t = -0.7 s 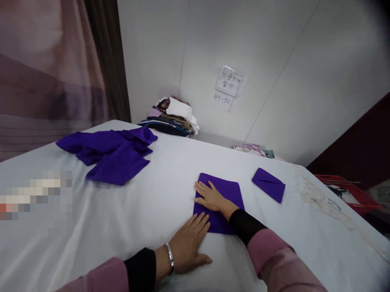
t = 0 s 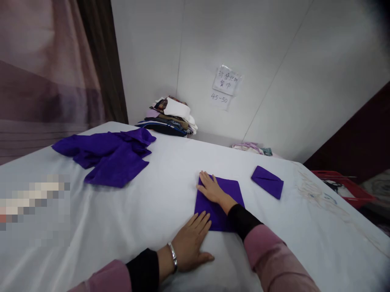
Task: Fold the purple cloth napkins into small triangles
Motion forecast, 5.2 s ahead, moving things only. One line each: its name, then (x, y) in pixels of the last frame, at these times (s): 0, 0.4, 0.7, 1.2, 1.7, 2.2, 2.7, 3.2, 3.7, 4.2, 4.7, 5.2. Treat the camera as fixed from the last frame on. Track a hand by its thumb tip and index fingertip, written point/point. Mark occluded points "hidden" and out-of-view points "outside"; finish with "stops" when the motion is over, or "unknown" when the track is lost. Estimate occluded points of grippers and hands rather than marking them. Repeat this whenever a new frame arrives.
right hand: (196, 187)/(198, 175) (208, 228)/(211, 206) (239, 221)/(244, 205) (212, 243)/(213, 216) (232, 232)/(232, 209) (198, 203)/(197, 188) (197, 183)/(198, 173) (202, 225)/(203, 204) (187, 246)/(191, 214) (187, 254)/(190, 218) (198, 249)/(203, 216) (236, 251)/(235, 223)

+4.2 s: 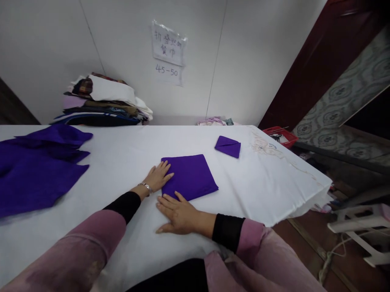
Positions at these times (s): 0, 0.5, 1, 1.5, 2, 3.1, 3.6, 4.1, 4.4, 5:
purple cloth napkin: (188, 176) (188, 176) (188, 176) (187, 177) (180, 180) (169, 186) (170, 198) (166, 192) stops
left hand: (173, 174)/(171, 166) (176, 227)/(175, 199) (178, 232)/(175, 204) (171, 209)/(176, 202) (146, 196)/(151, 199) (136, 213)/(141, 215) (178, 238)/(183, 214) (175, 212)/(172, 222) (175, 210)/(168, 222) (160, 212)/(158, 209)
right hand: (157, 236)/(156, 205) (169, 226)/(169, 198) (205, 212)/(203, 191) (218, 197)/(212, 185) (199, 214)/(190, 212) (197, 191)/(199, 191) (189, 220)/(190, 207) (193, 202)/(188, 179) (183, 198)/(186, 196) (177, 185)/(181, 184)

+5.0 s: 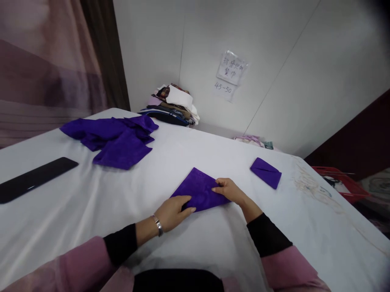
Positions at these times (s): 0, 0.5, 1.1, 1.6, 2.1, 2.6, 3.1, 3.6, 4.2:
purple cloth napkin: (199, 191) (194, 190) (193, 190) (192, 190) (192, 190) (198, 185) stops
left hand: (194, 208)/(192, 204) (162, 210)/(171, 192) (163, 213)/(172, 196) (162, 213)/(173, 198) (161, 211)/(167, 213) (194, 188)/(197, 179) (197, 189)/(195, 176) (197, 189)/(196, 176) (202, 194)/(204, 182)
right hand: (212, 190)/(215, 190) (201, 177)/(198, 174) (196, 176)/(194, 167) (196, 176)/(195, 165) (196, 176)/(196, 165) (195, 174)/(198, 162) (198, 176)/(200, 165) (205, 198)/(208, 182) (232, 186)/(228, 180)

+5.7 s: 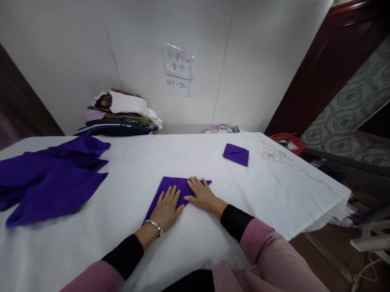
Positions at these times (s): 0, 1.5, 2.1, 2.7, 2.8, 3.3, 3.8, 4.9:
purple cloth napkin: (175, 193) (175, 193) (175, 198) (175, 197) (175, 197) (174, 198) (172, 199) (163, 203)
left hand: (182, 204)/(180, 191) (143, 221)/(147, 208) (143, 245)/(144, 244) (139, 246)/(143, 242) (139, 246)/(143, 242) (136, 245)/(139, 245) (135, 243)/(139, 244) (126, 250)/(133, 242)
right hand: (184, 198)/(186, 181) (170, 200)/(170, 184) (170, 197)/(171, 183) (158, 226)/(149, 229) (156, 227)/(152, 229) (152, 228)/(146, 227) (146, 230)/(135, 220) (148, 265)/(138, 242)

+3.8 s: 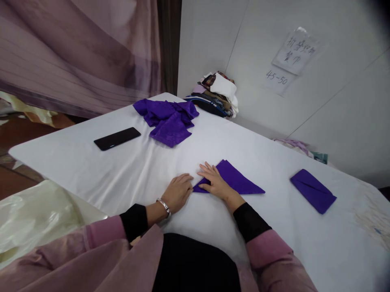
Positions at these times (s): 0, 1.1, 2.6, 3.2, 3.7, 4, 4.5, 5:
left hand: (192, 188)/(192, 191) (185, 188)/(191, 187) (199, 212)/(201, 188) stops
right hand: (200, 186)/(197, 174) (194, 210)/(193, 189) (224, 168)/(224, 159) (227, 165)/(223, 157) (227, 165)/(222, 157) (227, 166)/(222, 157) (225, 163)/(219, 156) (210, 180)/(212, 166)

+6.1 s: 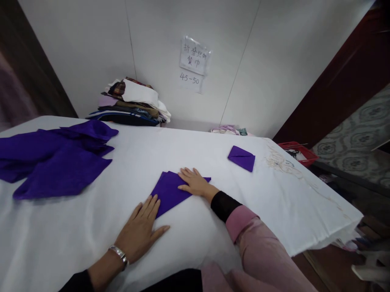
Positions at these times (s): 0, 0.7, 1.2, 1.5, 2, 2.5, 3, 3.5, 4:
purple cloth napkin: (172, 189) (166, 195) (165, 195) (164, 194) (163, 197) (163, 197) (165, 196) stops
left hand: (167, 226)/(162, 201) (163, 185)/(162, 178) (163, 180)/(159, 183) (161, 180)/(158, 183) (154, 188)/(152, 185) (121, 233)/(141, 218) (135, 236)/(132, 240) (133, 233)/(131, 238) (137, 238)/(134, 242)
right hand: (178, 188)/(177, 174) (192, 184)/(189, 177) (192, 183)/(190, 174) (187, 184)/(184, 175) unknown

